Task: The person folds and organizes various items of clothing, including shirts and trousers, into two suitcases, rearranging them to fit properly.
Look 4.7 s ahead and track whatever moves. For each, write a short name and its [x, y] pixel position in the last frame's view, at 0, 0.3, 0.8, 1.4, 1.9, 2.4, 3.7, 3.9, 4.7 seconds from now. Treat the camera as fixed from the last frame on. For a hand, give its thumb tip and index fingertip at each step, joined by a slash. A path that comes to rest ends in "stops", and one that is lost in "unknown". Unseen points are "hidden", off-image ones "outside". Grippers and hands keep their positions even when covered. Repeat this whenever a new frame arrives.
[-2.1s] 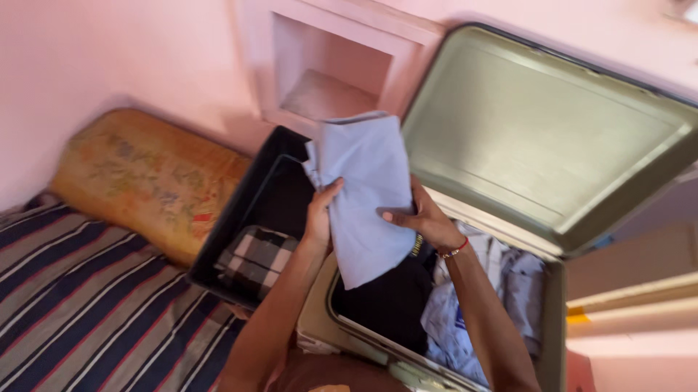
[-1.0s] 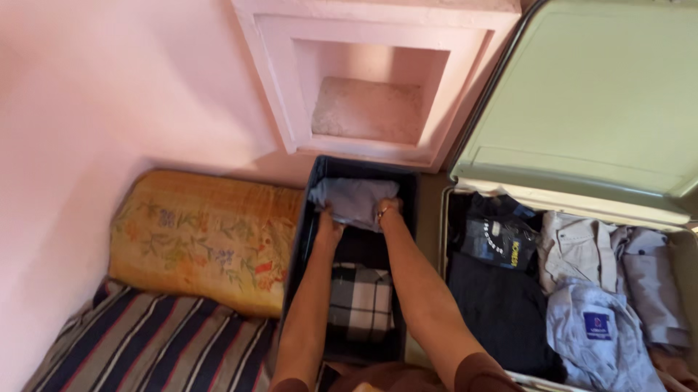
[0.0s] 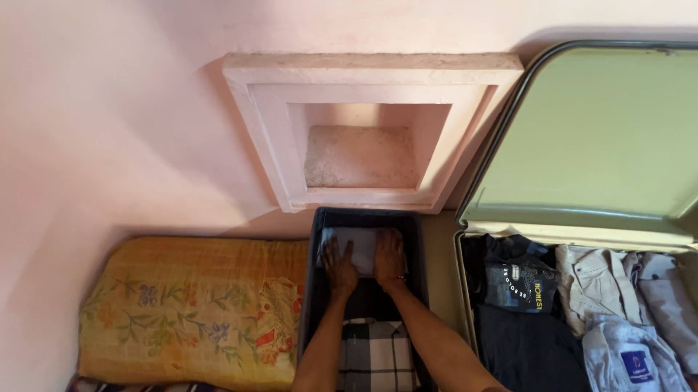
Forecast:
plain grey-blue folded garment: [362, 250] [360, 251] [361, 249] [389, 254] stops
off-white striped shirt: [595, 283] [595, 283] [595, 283] [595, 283] [585, 277] [577, 270] [583, 308] [608, 301] [587, 310]
left hand: [349, 264]/[350, 239] [352, 265]/[352, 237] [363, 264]/[358, 245] [577, 275]/[587, 270] [557, 279]/[569, 262] [578, 279]/[564, 266] [551, 306]/[531, 279] [587, 300]/[561, 264] [572, 277]/[581, 272]
right hand: [381, 262]/[382, 230] [379, 261]/[374, 241] [456, 375]/[430, 364] [536, 300]/[539, 272] [611, 306]/[610, 281] [616, 285]/[611, 271] [606, 286]/[598, 261] [643, 288]/[646, 252] [648, 358]/[614, 298]

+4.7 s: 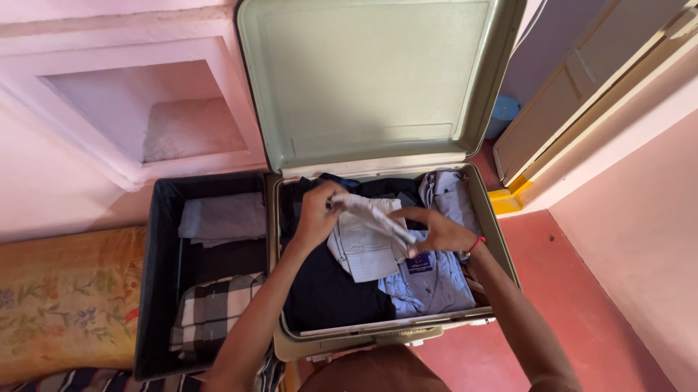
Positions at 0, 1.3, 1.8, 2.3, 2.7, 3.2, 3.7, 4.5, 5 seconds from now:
off-white striped shirt: [369, 232] [370, 202] [370, 209] [370, 199] [377, 219] [374, 221] [378, 217] [379, 234] [383, 251]
left hand: [345, 205]/[345, 199] [359, 145]/[354, 128] [357, 159]/[369, 153] [364, 141]/[357, 137] [362, 226]/[368, 213] [353, 194]/[350, 182] [346, 194]/[338, 191] [371, 219]/[385, 194] [379, 211]/[370, 209]
right hand: [408, 260]/[390, 218] [415, 154]/[407, 152] [406, 173]/[404, 142] [361, 253]/[356, 241] [362, 239]/[360, 223] [383, 199]/[382, 173] [399, 200]/[404, 189] [414, 205]/[414, 190] [384, 210]/[383, 205]

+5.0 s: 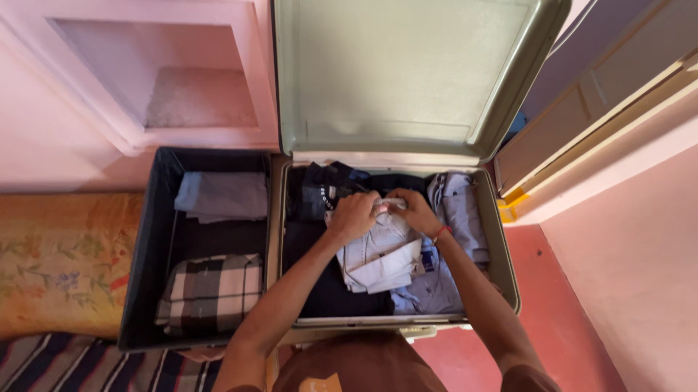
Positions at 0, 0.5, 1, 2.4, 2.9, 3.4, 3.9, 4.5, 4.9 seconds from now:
off-white striped shirt: [380, 248] [381, 242] [381, 240] [382, 227] [386, 229] [313, 193] [243, 244] [189, 197] [207, 181]
left hand: [384, 208]/[375, 204] [384, 200]/[381, 194] [386, 200]/[382, 194] [356, 185]/[355, 186] [377, 218]/[369, 199] [290, 204]/[281, 186] [211, 262]/[206, 238] [158, 203]/[142, 195] [166, 178]/[157, 165]
right hand: [387, 208]/[387, 202] [436, 187]/[445, 190] [394, 198]/[395, 194] [444, 174]/[442, 169] [403, 210]/[400, 192] [376, 154]/[341, 169] [269, 229]/[253, 216] [216, 198]/[220, 181] [235, 193]/[244, 175]

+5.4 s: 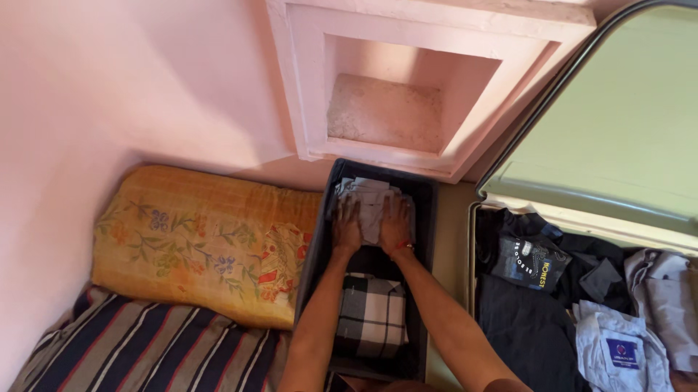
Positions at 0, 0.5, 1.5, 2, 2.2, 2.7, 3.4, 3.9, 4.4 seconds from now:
off-white striped shirt: [371, 210] [378, 213] [392, 213] stops
light blue shirt with navy label: [619, 351] [619, 351] [619, 351] [619, 351] [619, 351] [625, 362] [617, 351] [633, 309] outside
left hand: [359, 219]/[359, 197] [366, 219]/[365, 197] [547, 275]/[563, 244] [545, 273]/[551, 239] [607, 297]/[598, 278] [621, 338]/[615, 313] [650, 337]/[646, 318] [617, 272]/[601, 251] [592, 253]/[592, 256]
right hand: [383, 220]/[388, 196] [386, 216]/[384, 202] [551, 291]/[559, 255] [642, 306]/[629, 289] [665, 313]/[656, 309] [660, 334]/[655, 319] [645, 338]/[626, 311] [683, 332]/[657, 305] outside

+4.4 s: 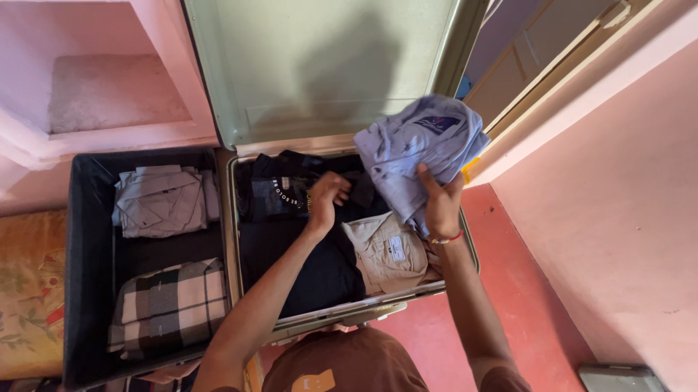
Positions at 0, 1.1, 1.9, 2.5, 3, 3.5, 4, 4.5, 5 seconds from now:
light blue shirt with navy label: [420, 152] [354, 175] [344, 186] [348, 175] [358, 202] [349, 196] [343, 175] [353, 204] [327, 169]
left hand: [338, 181]/[348, 183] [334, 186]/[343, 167] [335, 174]/[337, 155] [312, 164]/[327, 157] [339, 173]/[344, 172] [328, 173]/[330, 168] [328, 173]/[328, 166] [339, 185]/[337, 172] [302, 169]/[286, 145]
right hand: [422, 167]/[427, 153] [368, 196]/[363, 168] [338, 218]/[337, 194] [364, 191]/[365, 175] [380, 164]/[377, 144] outside/[412, 341] [422, 219]/[390, 191] [367, 189]/[367, 172] [347, 181]/[340, 163]

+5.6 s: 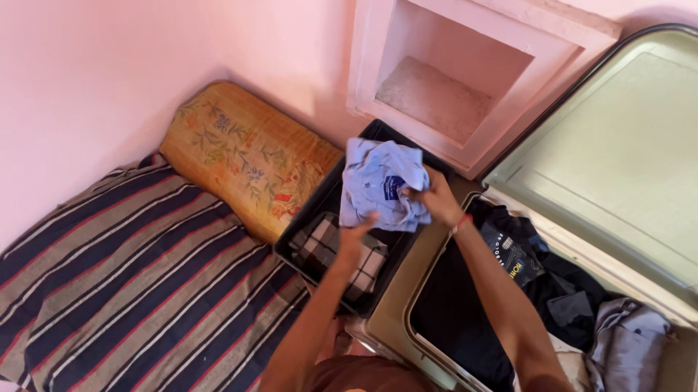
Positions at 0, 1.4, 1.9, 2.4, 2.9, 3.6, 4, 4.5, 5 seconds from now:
light blue shirt with navy label: [384, 185] [376, 158] [377, 161] [374, 160] stops
left hand: [372, 213]/[365, 196] [371, 181]/[364, 150] [364, 196]/[378, 156] [362, 201]/[373, 154] [364, 199]/[370, 163] [500, 263]/[516, 252] [504, 262]/[519, 253] [502, 257]/[517, 231] [502, 245]/[500, 229]
right hand: [403, 193]/[400, 172] [362, 173]/[368, 150] [363, 185]/[369, 155] [361, 195]/[365, 152] [371, 235]/[364, 217] [466, 277]/[479, 248] [467, 272]/[481, 241] [471, 270]/[486, 241] [534, 313]/[545, 283]

